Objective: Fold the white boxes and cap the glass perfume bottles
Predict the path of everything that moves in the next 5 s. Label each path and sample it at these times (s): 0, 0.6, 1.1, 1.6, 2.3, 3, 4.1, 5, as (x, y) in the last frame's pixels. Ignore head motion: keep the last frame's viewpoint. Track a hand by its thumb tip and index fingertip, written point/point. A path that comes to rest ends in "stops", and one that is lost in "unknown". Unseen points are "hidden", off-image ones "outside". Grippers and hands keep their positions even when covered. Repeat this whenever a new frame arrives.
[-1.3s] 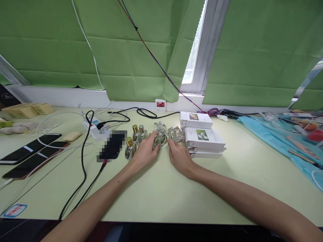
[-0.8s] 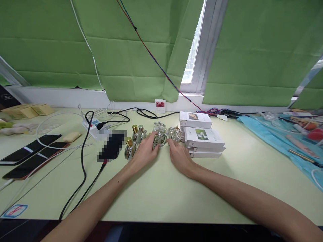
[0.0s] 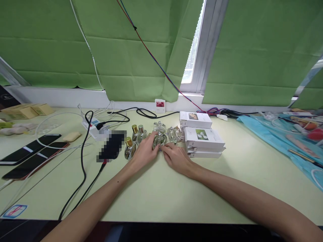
left hand: (159, 143)/(159, 134) (159, 143)/(159, 134) (159, 144)/(159, 134) (159, 144)/(159, 134) (159, 144)/(160, 134) (161, 146)/(161, 136) (161, 146)/(161, 138) (162, 148)/(161, 142)
right hand: (166, 152)/(160, 150) (163, 153)/(160, 154) (163, 153)/(161, 155) (163, 152)/(161, 154) (164, 149)/(161, 152) (165, 150)/(159, 149) (165, 149)/(160, 148) (169, 146)/(163, 145)

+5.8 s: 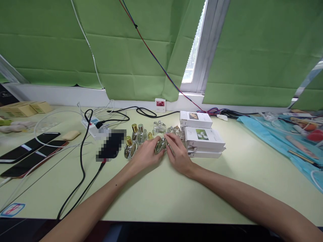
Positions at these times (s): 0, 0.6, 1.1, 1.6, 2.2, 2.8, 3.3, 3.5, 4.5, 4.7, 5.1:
left hand: (163, 150)/(163, 144) (163, 149)/(164, 143) (163, 149)/(163, 144) (163, 149)/(162, 145) (163, 149)/(163, 143) (163, 149)/(163, 145) (163, 149)/(163, 146) (163, 149)/(163, 145) (163, 149)/(166, 132) stops
right hand: (168, 146)/(163, 134) (167, 148)/(162, 134) (167, 149)/(159, 136) (166, 150)/(159, 136) (166, 150)/(159, 135) (167, 149)/(157, 137) (168, 148)/(157, 139) (168, 148)/(157, 138) (167, 148)/(157, 141) stops

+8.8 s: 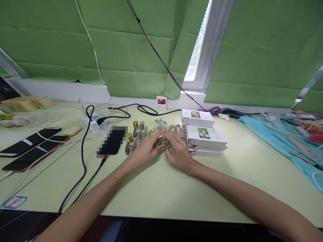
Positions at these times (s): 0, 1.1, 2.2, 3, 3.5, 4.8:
left hand: (165, 144)/(166, 130) (165, 145)/(166, 132) (165, 146)/(165, 130) (165, 139)/(163, 135) (165, 136)/(166, 137) (166, 136)/(166, 134)

